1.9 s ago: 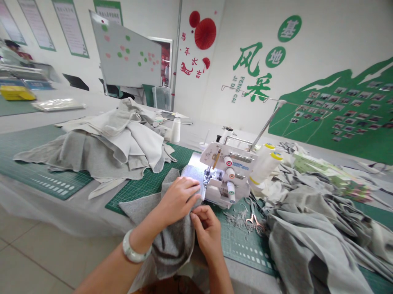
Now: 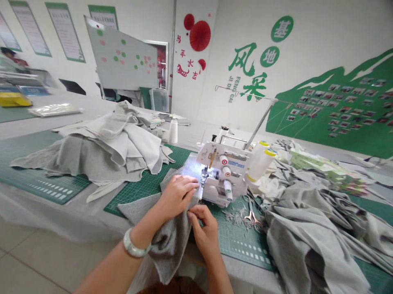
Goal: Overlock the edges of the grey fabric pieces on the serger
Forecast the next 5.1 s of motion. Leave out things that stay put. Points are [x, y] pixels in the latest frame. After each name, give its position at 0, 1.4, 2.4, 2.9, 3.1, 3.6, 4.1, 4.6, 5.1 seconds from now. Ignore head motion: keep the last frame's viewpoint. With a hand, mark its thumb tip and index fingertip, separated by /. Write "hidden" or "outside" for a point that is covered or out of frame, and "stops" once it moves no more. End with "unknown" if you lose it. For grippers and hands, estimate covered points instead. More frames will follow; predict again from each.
grey fabric piece: [169, 231] [168, 215] [166, 203] [165, 199] [166, 196] [167, 194] [167, 192] stops
left hand: [194, 189]/[201, 187] [195, 197]/[199, 194] [195, 198]/[199, 192] [195, 200]/[200, 192] [194, 199]/[199, 193] [196, 199]/[200, 192] [193, 199]/[198, 192] stops
right hand: [190, 213]/[189, 214] [193, 212]/[192, 212] [193, 212]/[191, 212] [192, 212]/[191, 213] [192, 212]/[190, 213] [192, 212]/[191, 213] [192, 212]/[190, 213] [194, 211]/[195, 205] [194, 211]/[195, 200]

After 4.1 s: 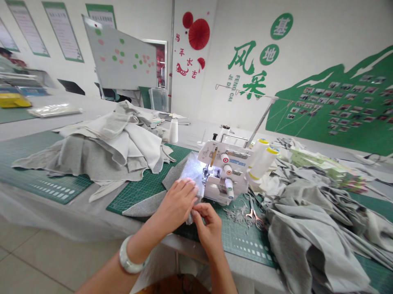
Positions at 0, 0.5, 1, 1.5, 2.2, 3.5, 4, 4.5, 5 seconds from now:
grey fabric piece: [169, 191] [169, 190] [170, 189] [169, 189] [168, 187] [177, 180] [178, 178] [173, 180] [167, 185]
left hand: [195, 198]/[200, 190] [194, 199]/[201, 191] [193, 198]/[201, 190] [195, 196]/[199, 186] [188, 193]/[199, 189] [185, 181]/[195, 179] [185, 181]/[192, 179] [190, 188]/[191, 187] [191, 189]/[193, 194]
right hand: [194, 210]/[192, 212] [196, 209]/[197, 203] [196, 209]/[197, 198] [195, 211]/[198, 196] stops

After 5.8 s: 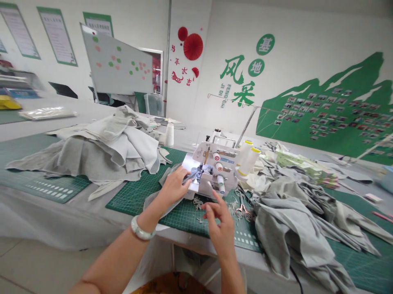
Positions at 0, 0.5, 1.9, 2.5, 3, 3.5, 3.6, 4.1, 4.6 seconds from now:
grey fabric piece: [168, 183] [171, 189] [175, 188] [175, 191] [175, 192] [172, 193] [171, 194] [172, 194] [171, 198]
rose-gold scissors: [243, 207] [243, 207] [243, 207] [243, 207] [243, 207] [243, 210] [243, 211] [254, 200] [251, 207]
left hand: [190, 180]/[192, 177] [189, 146]/[188, 150] unknown
right hand: [209, 206]/[212, 192] [191, 198]/[190, 183] [191, 196]/[190, 183] [193, 199]/[194, 184] [246, 213]/[246, 216] [246, 216]/[248, 215] [245, 215]/[248, 217] [254, 211]/[255, 211] [243, 208]/[247, 210]

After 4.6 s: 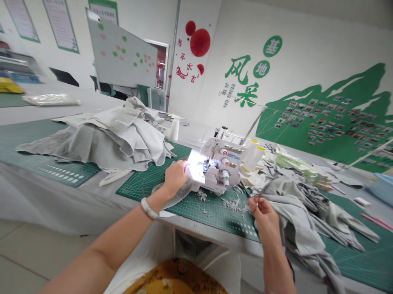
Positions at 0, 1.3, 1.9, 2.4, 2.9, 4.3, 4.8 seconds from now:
grey fabric piece: [179, 188] [168, 202] [169, 186] [146, 114] [146, 114] [155, 125] [106, 131]
light grey fabric piece: [295, 225] [295, 225] [295, 225] [295, 225] [296, 223] hidden [268, 215]
rose-gold scissors: [255, 200] [196, 199] [245, 205] [249, 206] hidden [243, 199] [243, 199]
left hand: [186, 166]/[188, 166] [181, 198]/[180, 202] [170, 175]/[168, 172] [166, 167]/[162, 150] [176, 198]/[177, 192] [149, 116]/[151, 125] [185, 149]/[184, 145]
right hand: [248, 200]/[250, 203] [193, 203]/[201, 210] [242, 209]/[244, 210] [246, 209]/[248, 205] [258, 217]/[260, 211] unknown

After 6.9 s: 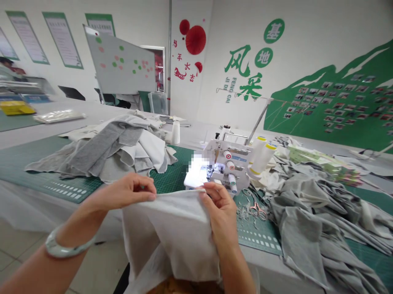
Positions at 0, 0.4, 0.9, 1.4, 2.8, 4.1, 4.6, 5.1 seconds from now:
light grey fabric piece: [175, 235] [163, 211] [175, 216] [177, 217] [177, 220] [177, 213] stops
left hand: [157, 199]/[153, 202] [164, 164]/[160, 164] [192, 173]/[196, 170] [200, 177]/[201, 176] [206, 182]/[208, 179] [198, 150]/[201, 151] unknown
right hand: [200, 192]/[203, 187] [200, 178]/[202, 177] [208, 181]/[207, 180] [209, 182]/[209, 182] [206, 191]/[205, 183] [205, 191]/[205, 185] stops

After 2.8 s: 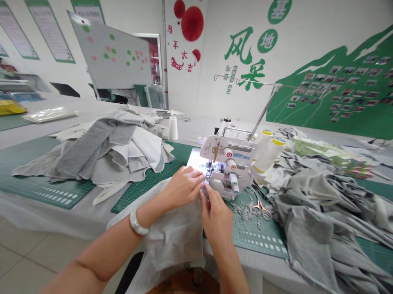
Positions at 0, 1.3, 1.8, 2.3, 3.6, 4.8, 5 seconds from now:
light grey fabric piece: [172, 229] [172, 220] [173, 221] [173, 220] [160, 228] stops
left hand: [203, 184]/[206, 180] [195, 148]/[198, 149] unknown
right hand: [204, 194]/[203, 185] [203, 194]/[203, 186] [203, 196]/[203, 187] [202, 196]/[203, 187] [201, 210]/[204, 196] [204, 211]/[198, 210] [203, 211]/[197, 210]

